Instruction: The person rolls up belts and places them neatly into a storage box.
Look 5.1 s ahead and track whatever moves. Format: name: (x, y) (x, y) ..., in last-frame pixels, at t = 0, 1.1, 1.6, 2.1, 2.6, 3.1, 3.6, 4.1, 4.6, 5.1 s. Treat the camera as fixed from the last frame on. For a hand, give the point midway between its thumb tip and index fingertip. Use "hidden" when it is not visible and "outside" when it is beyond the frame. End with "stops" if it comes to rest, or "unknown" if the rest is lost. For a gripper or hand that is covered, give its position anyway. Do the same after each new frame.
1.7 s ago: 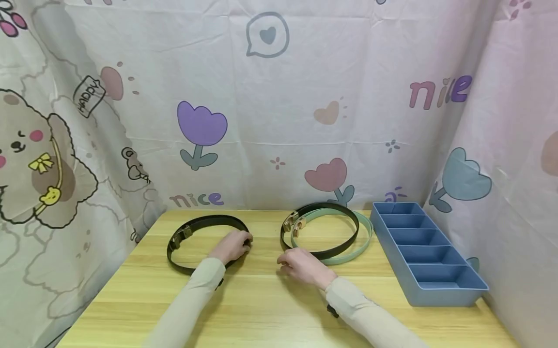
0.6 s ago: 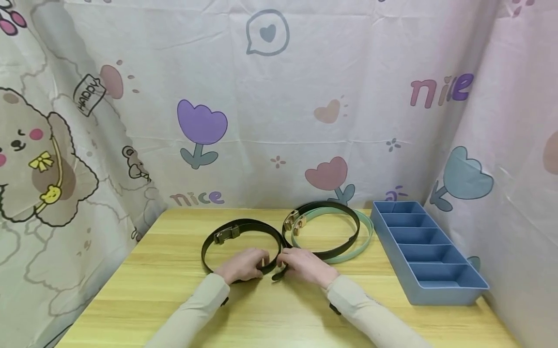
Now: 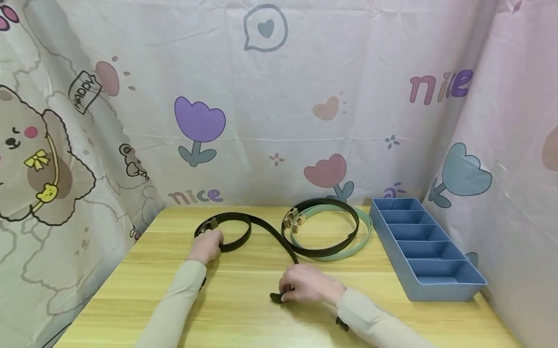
left hand: (211, 251) (268, 290) (266, 283) (271, 284) (271, 286) (275, 278) (274, 271) (275, 274) (278, 269) (275, 270)
right hand: (276, 302) (271, 286) (275, 294) (280, 288) (275, 287) (272, 289) (268, 287) (272, 282) stops

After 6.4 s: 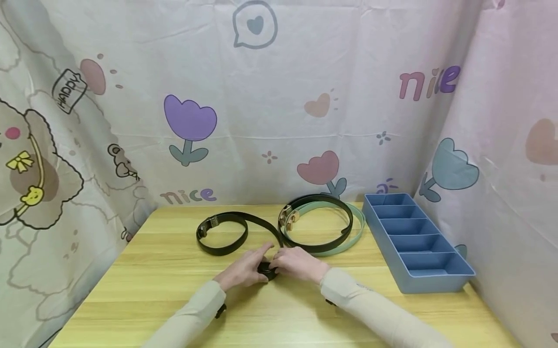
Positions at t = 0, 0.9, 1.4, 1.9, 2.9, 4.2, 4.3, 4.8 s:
black belt with dark metal buckle: (260, 222) (266, 227) (271, 230) (273, 232) (277, 237) (281, 243) stops
left hand: (266, 266) (268, 269) (267, 268) (268, 279) (267, 279) (269, 278) (268, 277) (233, 267)

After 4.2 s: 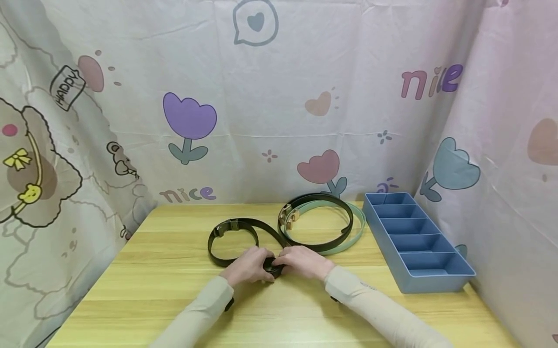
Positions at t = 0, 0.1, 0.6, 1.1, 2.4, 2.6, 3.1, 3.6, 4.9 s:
black belt with dark metal buckle: (281, 243) (282, 243) (281, 243) (284, 242) (286, 244) (287, 245) (284, 250) (282, 254) (278, 262)
left hand: (269, 277) (267, 276) (233, 266) (186, 247) (269, 279) (271, 278) stops

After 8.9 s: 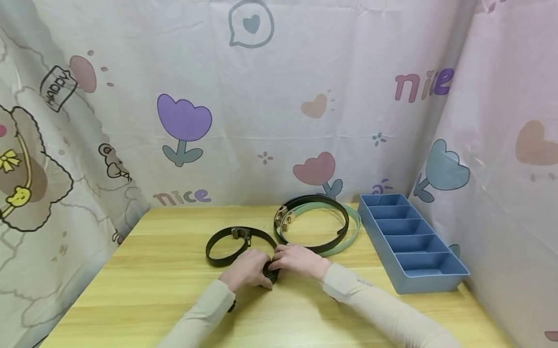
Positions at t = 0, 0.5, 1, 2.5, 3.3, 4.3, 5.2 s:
left hand: (263, 282) (264, 283) (266, 279) (254, 246) (207, 248) (219, 243) (267, 274)

